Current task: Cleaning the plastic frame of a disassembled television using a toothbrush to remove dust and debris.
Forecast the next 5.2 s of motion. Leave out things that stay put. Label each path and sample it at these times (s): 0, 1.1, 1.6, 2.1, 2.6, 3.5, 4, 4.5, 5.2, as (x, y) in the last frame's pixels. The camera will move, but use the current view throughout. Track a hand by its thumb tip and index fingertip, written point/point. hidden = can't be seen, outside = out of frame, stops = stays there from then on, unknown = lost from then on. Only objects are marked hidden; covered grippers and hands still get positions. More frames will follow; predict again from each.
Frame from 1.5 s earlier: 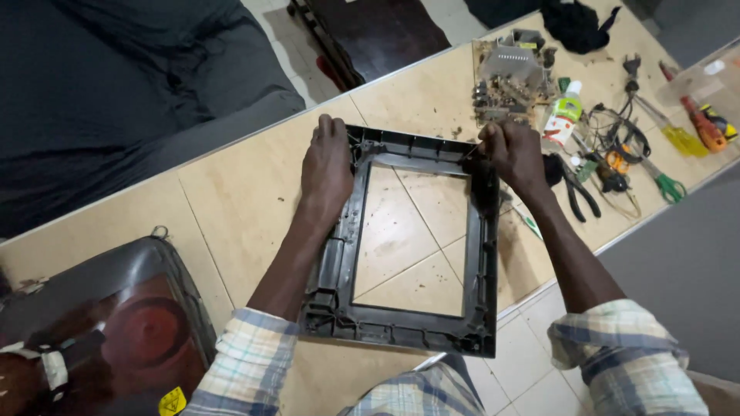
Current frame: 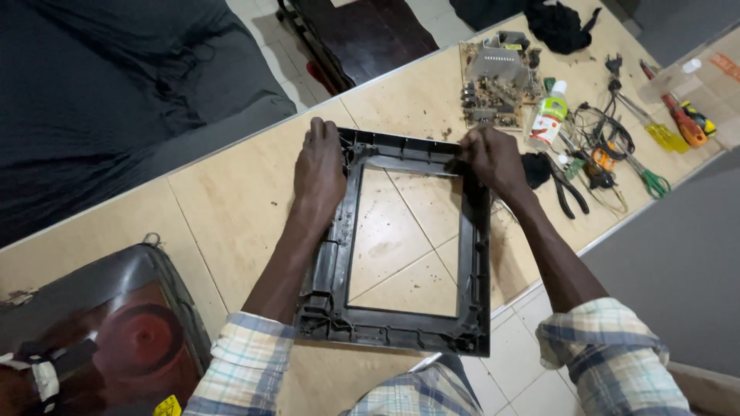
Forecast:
thin stick: (462, 150) (473, 149) (472, 147) (478, 141) (456, 150) (347, 141) (437, 173) (537, 208) hidden
left hand: (327, 169)/(332, 137) (323, 174)/(334, 139) (375, 124)/(362, 91) (362, 136)/(357, 135) (365, 120)/(354, 89) (333, 141)/(337, 118) (334, 144)/(332, 121) (361, 143)/(368, 115) (469, 250)/(455, 238)
right hand: (470, 132)/(462, 144) (480, 135)/(474, 135) (478, 141)/(474, 141) (501, 133)/(492, 130) (469, 147)/(465, 143) (359, 150)/(352, 146) (407, 131)/(398, 123) (559, 212)/(558, 209) (476, 280)/(482, 277)

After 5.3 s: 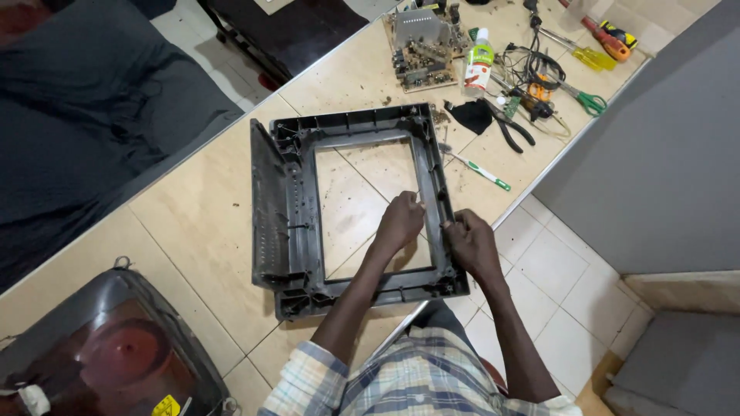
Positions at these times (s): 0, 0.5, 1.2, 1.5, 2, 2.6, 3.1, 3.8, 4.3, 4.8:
silver and black plastic TV frame: (361, 210) (370, 160) (256, 100) (320, 136) (343, 173) (345, 174) (391, 75) (402, 161) (393, 161) (277, 204)
thin stick: hidden hidden hidden hidden hidden hidden hidden (462, 279) (458, 253) (453, 225)
left hand: (423, 208)/(414, 200) (398, 193)/(401, 161) (192, 120)/(183, 102) (223, 207)/(236, 186) (280, 248)/(282, 248) (286, 249)/(289, 246) (270, 210)/(258, 197) (274, 218)/(283, 240) (279, 263)/(316, 203) (246, 231)/(230, 213)
right hand: (448, 224)/(448, 222) (480, 166)/(466, 156) (412, 226)/(407, 162) (411, 238)/(416, 212) (424, 252)/(415, 236) (428, 252)/(417, 233) (450, 214)/(467, 185) (482, 213)/(473, 208) (382, 227)/(390, 213) (214, 391)/(279, 303)

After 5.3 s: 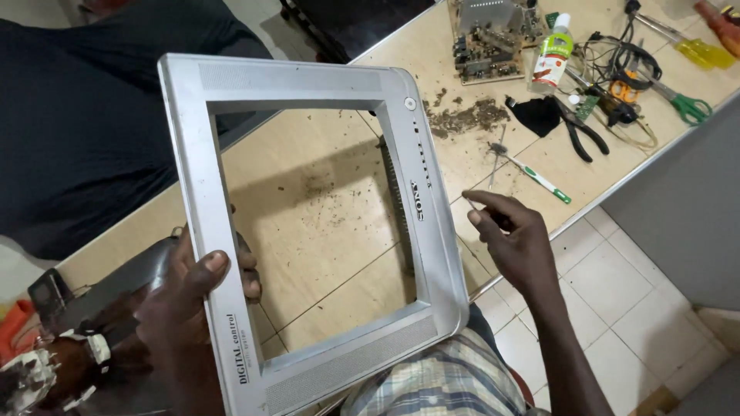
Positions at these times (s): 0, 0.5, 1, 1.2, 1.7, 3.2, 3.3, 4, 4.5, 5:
silver and black plastic TV frame: (318, 225) (314, 237) (293, 228) (301, 225) (299, 222) (307, 237) (305, 234) (286, 209) (286, 211) (302, 219)
green and white toothbrush: (533, 174) (533, 174) (527, 170) (536, 164) (442, 160) (404, 99) (405, 74) outside (385, 343) (275, 400)
thin stick: (475, 210) (462, 231) (462, 252) stops
left hand: (221, 258)/(229, 225) (213, 260)/(221, 230) (210, 283)/(211, 248) (217, 279)/(232, 257) (217, 277)/(220, 245) (217, 295)/(223, 263) (218, 292)/(214, 239) (117, 248)/(217, 197) (190, 212)/(227, 178) (199, 193)/(242, 171)
right hand: (472, 212)/(462, 196) (466, 222)/(463, 213) (532, 186)/(541, 175) (550, 178)/(547, 181) (458, 174)/(456, 178) (459, 106)/(447, 117) (437, 90)/(439, 105) (351, 333)/(344, 338) (456, 329)/(450, 331) (399, 364)/(399, 358)

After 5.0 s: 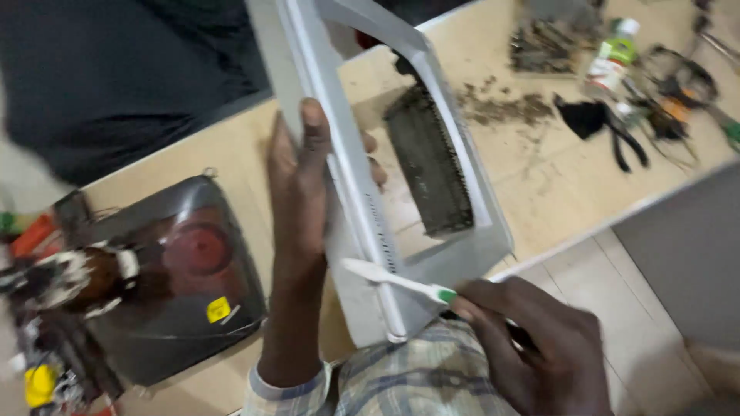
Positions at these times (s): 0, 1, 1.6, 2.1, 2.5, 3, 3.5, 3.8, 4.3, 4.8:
silver and black plastic TV frame: (387, 156) (356, 157) (354, 167) (353, 164) (388, 169) (385, 165) (378, 167) (391, 158) (394, 153) (395, 150)
green and white toothbrush: (416, 287) (522, 276) (524, 256) (523, 256) (508, 252) (503, 248) (496, 173) (504, 129) (516, 75) (553, 48)
left hand: (308, 105)/(330, 101) (285, 150)/(292, 153) (281, 158)/(282, 144) (320, 160)/(304, 135) (374, 192)/(344, 140) (377, 187)/(349, 137) (370, 183)/(340, 137) (389, 185)/(362, 143) (379, 201)/(367, 158) (379, 206)/(357, 169)
right hand: (459, 312)/(456, 308) (535, 287)/(532, 296) (545, 283)/(532, 267) (554, 283)/(542, 266) (538, 269)/(523, 255) (531, 259)/(521, 244) (527, 190)/(513, 180) (551, 134)/(553, 147) (566, 67)/(559, 57) (603, 46)/(596, 37)

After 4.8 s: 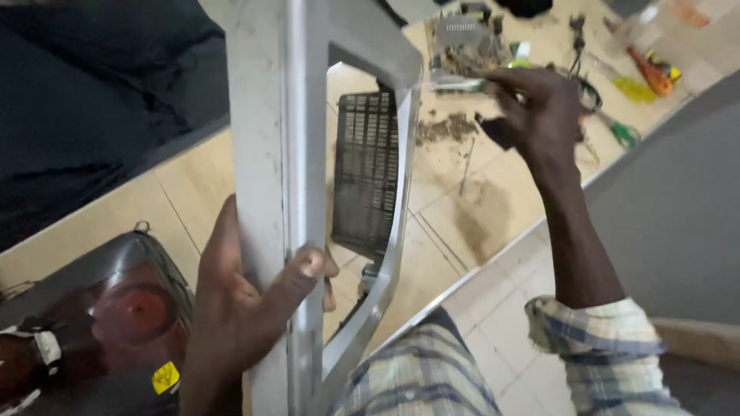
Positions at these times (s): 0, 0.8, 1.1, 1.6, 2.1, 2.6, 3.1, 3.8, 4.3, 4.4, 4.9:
silver and black plastic TV frame: (324, 196) (328, 191) (327, 180) (325, 173) (315, 187) (312, 164) (289, 180) (299, 201) (303, 185) (293, 173) (307, 202)
green and white toothbrush: (460, 86) (439, 101) (469, 102) (411, 108) (387, 97) (387, 92) (416, 83) (345, 77) (521, 68) (475, 149) (488, 160)
left hand: (314, 253)/(290, 218) (317, 248)/(294, 216) (322, 254)/(296, 221) (321, 254)/(292, 212) (305, 267)/(272, 229) (293, 270)/(256, 234) (275, 286)/(237, 240) (131, 277)/(285, 190) (287, 261)/(253, 201) (259, 258)/(221, 196) (200, 259)/(218, 252)
right hand: (499, 83)/(493, 76) (479, 104)/(468, 88) (478, 148)/(478, 108) (419, 146)/(417, 114) (408, 146)/(400, 106) (410, 148)/(409, 114) (418, 123)/(413, 90) (432, 164)/(421, 174) (519, 117)/(507, 103) (468, 170)/(458, 171) (457, 192)/(462, 194)

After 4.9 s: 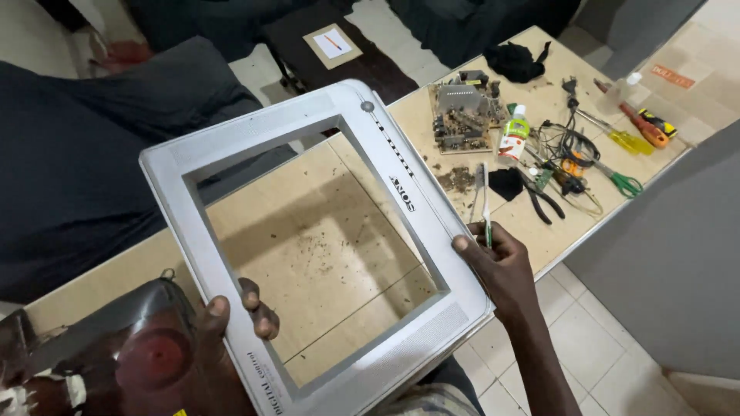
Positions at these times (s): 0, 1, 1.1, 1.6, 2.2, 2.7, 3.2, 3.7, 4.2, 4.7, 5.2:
silver and black plastic TV frame: (318, 248) (330, 250) (324, 249) (357, 246) (359, 241) (357, 232) (360, 225) (333, 240) (332, 250) (334, 252) (337, 252)
green and white toothbrush: (486, 208) (471, 221) (460, 218) hidden hidden (508, 299) (524, 309) (495, 295) (483, 307) (424, 289) (428, 318)
thin stick: (475, 194) (475, 194) (475, 194) (475, 194) (475, 194) (475, 194) (475, 194) (475, 194) (475, 194) (475, 194) (472, 215)
left hand: (225, 299)/(241, 293) (220, 245)/(254, 217) (224, 232)/(248, 189) (359, 244)/(300, 182) (329, 307)/(331, 286) (391, 216)/(361, 169) (283, 123)/(284, 134) (248, 197)/(254, 227) (262, 225)/(258, 246) (271, 242)/(252, 226) (352, 301)/(349, 286)
right hand: (457, 237)/(464, 239) (452, 244)/(446, 249) (455, 244)/(443, 247) (458, 247)/(450, 258) (492, 256)/(484, 266) (523, 324)/(511, 327) (537, 334)/(523, 336) (511, 320)/(498, 324) (499, 334)/(492, 333) (434, 307)/(438, 300) (472, 241)/(476, 252)

